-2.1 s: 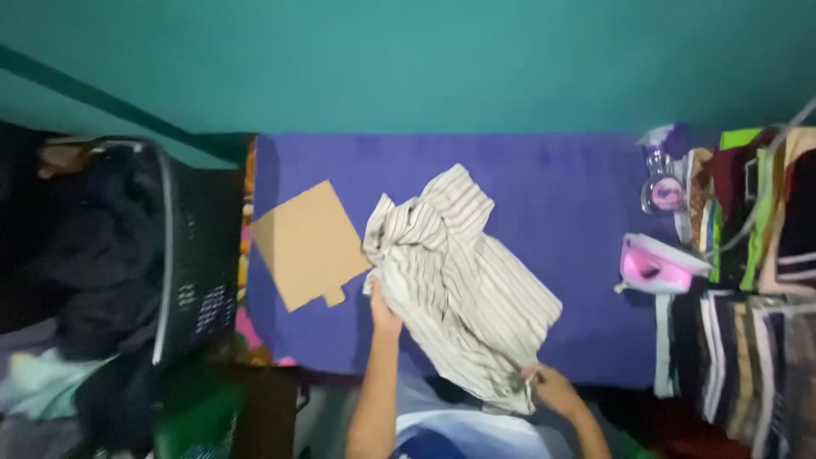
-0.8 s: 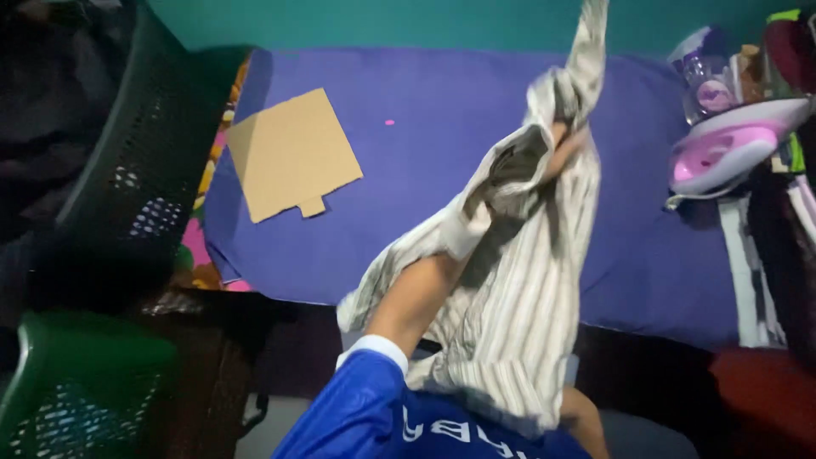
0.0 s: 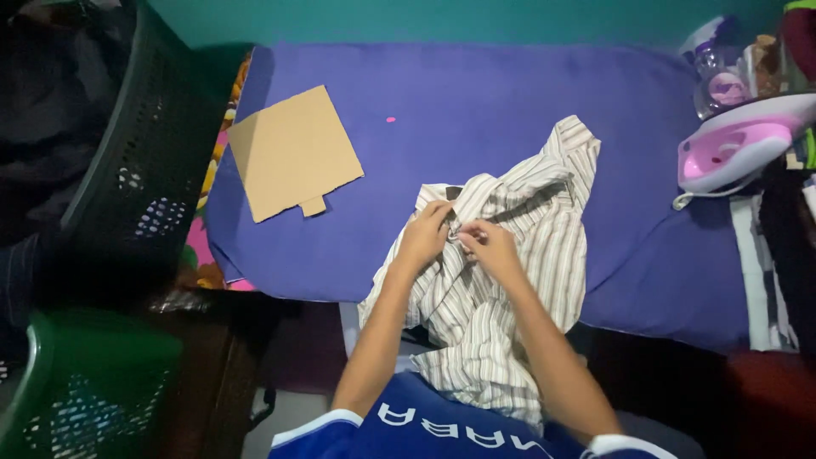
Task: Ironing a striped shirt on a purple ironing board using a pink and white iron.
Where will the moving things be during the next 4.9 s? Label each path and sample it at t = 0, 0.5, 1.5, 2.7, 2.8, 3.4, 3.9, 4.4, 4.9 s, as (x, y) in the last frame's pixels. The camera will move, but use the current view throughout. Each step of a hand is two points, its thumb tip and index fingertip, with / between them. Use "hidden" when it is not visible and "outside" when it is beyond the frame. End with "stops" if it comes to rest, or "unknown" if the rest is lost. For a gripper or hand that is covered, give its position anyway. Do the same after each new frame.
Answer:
left hand: (450, 228)/(454, 205) (452, 232)/(452, 220) (464, 241)/(462, 233) (429, 241)/(431, 238) (421, 238)/(414, 235) (478, 265)/(472, 253) (481, 264)/(472, 257) (470, 259)/(466, 266) (468, 266)/(468, 263)
right hand: (461, 237)/(461, 232) (464, 231)/(476, 220) (473, 235)/(476, 234) (538, 222)/(532, 222) (562, 211)/(555, 211) (525, 226)/(529, 213) (489, 253)/(491, 250) (479, 262)/(484, 254) (486, 267)/(486, 265)

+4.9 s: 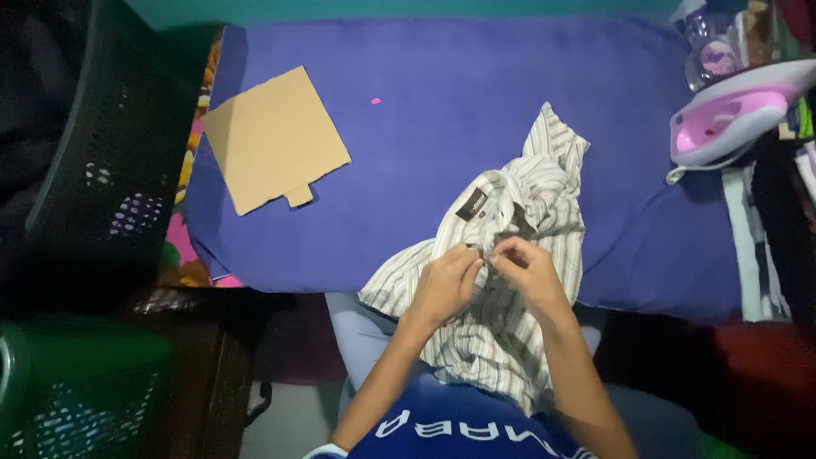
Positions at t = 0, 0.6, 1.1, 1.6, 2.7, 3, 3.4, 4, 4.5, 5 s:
striped shirt: (491, 255) (503, 261) (510, 257) (500, 251) (513, 266) (518, 256) (508, 262) stops
left hand: (477, 262)/(477, 258) (474, 281)/(489, 271) (515, 295)/(512, 269) (494, 286)/(486, 278) (482, 277)/(487, 274) (505, 286)/(511, 261) (509, 298)/(499, 293) (507, 290)/(506, 286) (495, 289)/(497, 288) (502, 300)/(497, 299)
right hand: (494, 260)/(494, 257) (570, 243)/(570, 235) (551, 243)/(556, 233) (494, 285)/(503, 284) (587, 263)/(588, 255) (564, 255)/(568, 242) (520, 294)/(521, 285) (516, 290)/(517, 287) (506, 296)/(510, 291) (507, 296)/(506, 293)

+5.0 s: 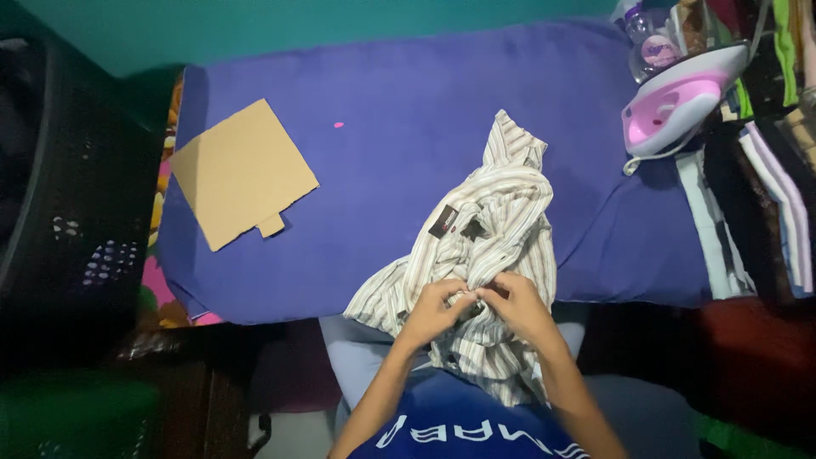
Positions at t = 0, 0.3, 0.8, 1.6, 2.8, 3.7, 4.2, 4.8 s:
left hand: (474, 297)/(470, 297) (471, 298)/(467, 299) (462, 292)/(458, 292) (454, 285)/(460, 286) (459, 291)/(459, 290) (482, 302)/(477, 291) (463, 281)/(458, 277) (460, 281)/(458, 273)
right hand: (479, 293)/(478, 289) (476, 292)/(477, 294) (470, 287)/(473, 289) (467, 287)/(474, 285) (476, 284)/(481, 280) (511, 248)/(507, 236) (506, 261)/(532, 247) (470, 270)/(475, 263)

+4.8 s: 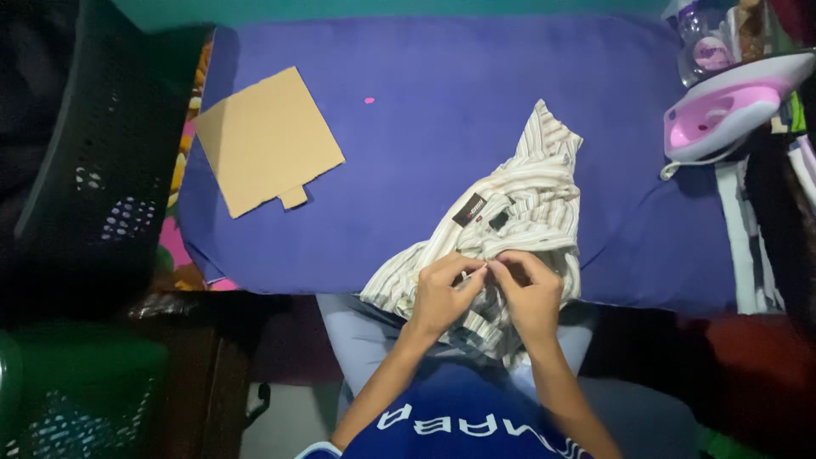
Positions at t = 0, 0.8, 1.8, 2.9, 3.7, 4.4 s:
striped shirt: (497, 242) (496, 244) (497, 248) (497, 248) (510, 281) (522, 272)
left hand: (483, 273)/(481, 265) (471, 277)/(479, 268) (483, 273)/(477, 269) (463, 283)/(481, 274) (218, 308)/(203, 293) (420, 288)/(410, 280)
right hand: (492, 264)/(498, 258) (518, 252)/(515, 254) (525, 259)/(530, 258) (510, 254)/(512, 251) unknown

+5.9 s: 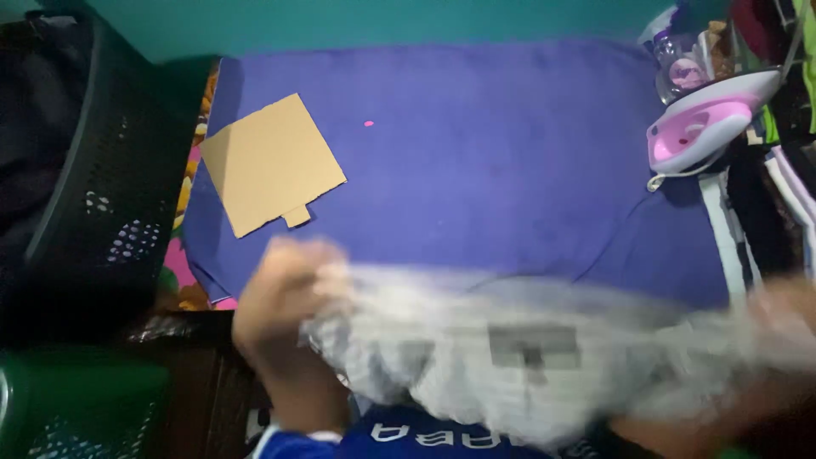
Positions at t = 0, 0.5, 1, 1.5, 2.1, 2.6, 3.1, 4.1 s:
striped shirt: (523, 357) (465, 272) (464, 273) (461, 274) (464, 275) (447, 280) (442, 287) (442, 287)
pink and white iron: (704, 125) (704, 125) (704, 125) (704, 125) (704, 125) (672, 137) (528, 167) (370, 187)
left hand: (348, 303)/(347, 283) (429, 206)/(424, 181) (419, 219)/(410, 201) (386, 194)/(380, 188) (450, 209)/(445, 184) (393, 209)/(376, 184) (353, 201)/(349, 189) (330, 210)/(310, 198)

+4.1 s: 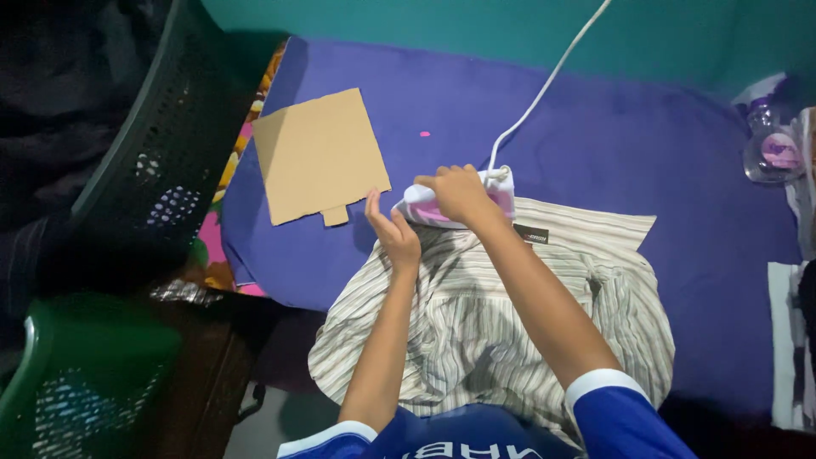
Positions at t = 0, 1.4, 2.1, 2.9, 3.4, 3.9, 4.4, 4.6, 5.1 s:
striped shirt: (491, 319) (500, 319) (514, 325) (509, 317) (509, 313) (498, 308) (512, 307) (512, 307) (484, 300)
pink and white iron: (459, 201) (649, 252) (532, 217) (620, 240) (748, 263) (682, 248) (482, 200) (471, 195) (633, 226)
left hand: (393, 209)/(376, 193) (470, 230)/(461, 197) (439, 209)/(426, 184) (485, 246)/(489, 209) (472, 242)/(476, 211) (456, 221)/(443, 190) (439, 221)/(405, 183) (453, 220)/(424, 184) (462, 223)/(448, 189)
right hand: (442, 193)/(416, 182) (609, 244)/(600, 214) (500, 202)/(487, 184) (541, 228)/(542, 202) (627, 237)/(639, 214) (592, 227)/(610, 207) (441, 203)/(443, 178) (440, 191)/(442, 170) (589, 207)/(614, 191)

